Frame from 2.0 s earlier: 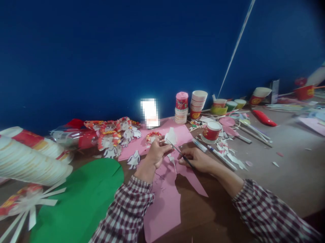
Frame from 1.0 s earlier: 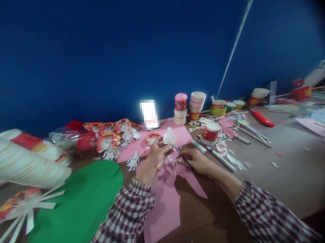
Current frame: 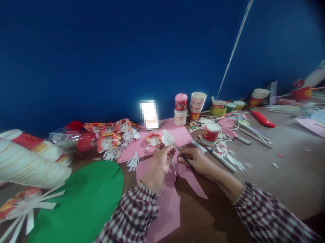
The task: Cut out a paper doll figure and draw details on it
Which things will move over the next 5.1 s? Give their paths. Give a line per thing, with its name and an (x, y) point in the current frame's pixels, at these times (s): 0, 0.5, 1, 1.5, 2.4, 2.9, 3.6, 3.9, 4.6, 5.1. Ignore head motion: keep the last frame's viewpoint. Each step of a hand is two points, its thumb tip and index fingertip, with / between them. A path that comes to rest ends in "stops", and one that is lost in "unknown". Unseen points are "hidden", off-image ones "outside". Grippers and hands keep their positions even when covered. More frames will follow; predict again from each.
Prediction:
left hand: (175, 145)/(169, 145) (175, 146)/(169, 143) (174, 145)/(168, 142) (170, 141)/(167, 144) (174, 147)/(170, 139) (172, 145)/(167, 142) (175, 147)/(169, 144) stops

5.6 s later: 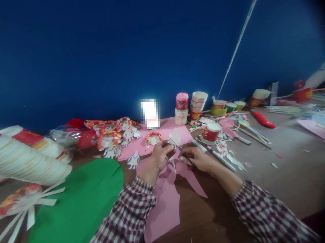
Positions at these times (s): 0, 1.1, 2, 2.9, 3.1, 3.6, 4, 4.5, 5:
white paper doll cutout: (175, 138) (179, 141) (178, 143) (171, 139) (171, 140) (172, 139) (155, 133) (136, 208) (151, 227)
black-handled scissors: (182, 153) (192, 142) (195, 142) (190, 141) (185, 143) (185, 143) (182, 149) (188, 163) (191, 160)
left hand: (177, 147)/(172, 143) (185, 150)/(181, 144) (183, 148)/(180, 144) (175, 143)/(171, 143) (175, 143)/(172, 143) (175, 144)/(171, 144) (155, 136)/(153, 136) (139, 212)/(139, 204) (154, 234)/(156, 218)
right hand: (179, 159)/(183, 161) (183, 151)/(183, 145) (183, 152)/(182, 145) (189, 146)/(187, 139) (188, 148)/(184, 141) (187, 148)/(186, 142) (188, 152)/(185, 142) (190, 158)/(187, 157) (191, 157)/(189, 151)

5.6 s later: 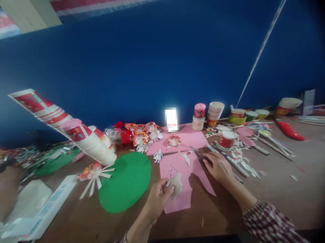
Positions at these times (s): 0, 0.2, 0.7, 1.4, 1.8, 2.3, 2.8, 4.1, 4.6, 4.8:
white paper doll cutout: (175, 185) (179, 170) (180, 169) (180, 168) (185, 171) (189, 170) (180, 171) (180, 171) (180, 173) (180, 173)
black-handled scissors: (200, 156) (208, 156) stops
white marker with blue band: (236, 165) (236, 165) (236, 165) (236, 165) (236, 165) (236, 165) (236, 165) (233, 161) (228, 163) (226, 167)
white paper cup scrap: (186, 159) (186, 159) (192, 155) (200, 151) stops
left hand: (176, 184)/(177, 186) (178, 170)/(179, 173) (177, 172)/(180, 171) (179, 170)/(180, 170) (183, 173)/(185, 174) (177, 191)/(177, 177) (181, 195)/(182, 183) (181, 194)/(184, 180) (180, 194)/(180, 178) (171, 186)/(172, 173)
right hand: (205, 159)/(202, 155) (196, 161)/(191, 156) (193, 161)/(182, 157) (204, 156)/(196, 151) (191, 174)/(187, 168) (194, 167)/(189, 161) (184, 169)/(179, 160) (237, 164)/(235, 163) (234, 171)/(231, 160) (228, 171)/(221, 164)

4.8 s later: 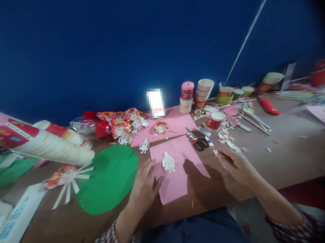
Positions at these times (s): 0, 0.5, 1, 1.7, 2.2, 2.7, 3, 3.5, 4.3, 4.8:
white paper doll cutout: (169, 163) (169, 163) (169, 163) (169, 163) (169, 161) (170, 161) (169, 163) (170, 163) (165, 148) (163, 148)
white marker with blue band: (215, 151) (204, 155) (208, 161) (212, 155) (208, 156) (204, 153) (217, 150) (229, 149) stops
left hand: (161, 177)/(161, 164) (159, 177)/(161, 177) (162, 177)/(163, 177) (165, 173)/(169, 169) (171, 171)/(176, 165) (171, 171)/(175, 166) (163, 160)/(161, 157) (169, 165)/(165, 160) (170, 147)/(167, 149) (162, 145)/(161, 151)
right hand: (218, 155)/(211, 148) (209, 160)/(202, 158) (213, 162)/(204, 156) (211, 153)/(212, 155) (207, 153)/(208, 155) (203, 153)/(202, 154) (215, 153)/(213, 144) (222, 151)/(224, 140) (201, 144)/(202, 143) (199, 143)/(195, 139)

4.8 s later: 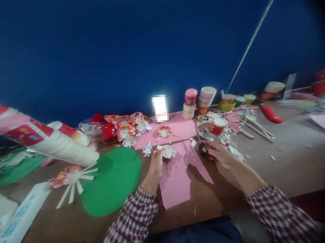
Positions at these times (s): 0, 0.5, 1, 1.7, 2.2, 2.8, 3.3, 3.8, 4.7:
black-handled scissors: (202, 146) (193, 150) (184, 165) (183, 165) (184, 165) (183, 164) (183, 164) (185, 162) (184, 166)
right hand: (202, 148)/(198, 144) (190, 156)/(189, 148) (182, 168)/(181, 169) (180, 169)/(180, 169) (180, 168)/(180, 168) (180, 167)/(180, 167) (180, 168)/(180, 168) (182, 164)/(183, 166) (180, 172)/(181, 169)

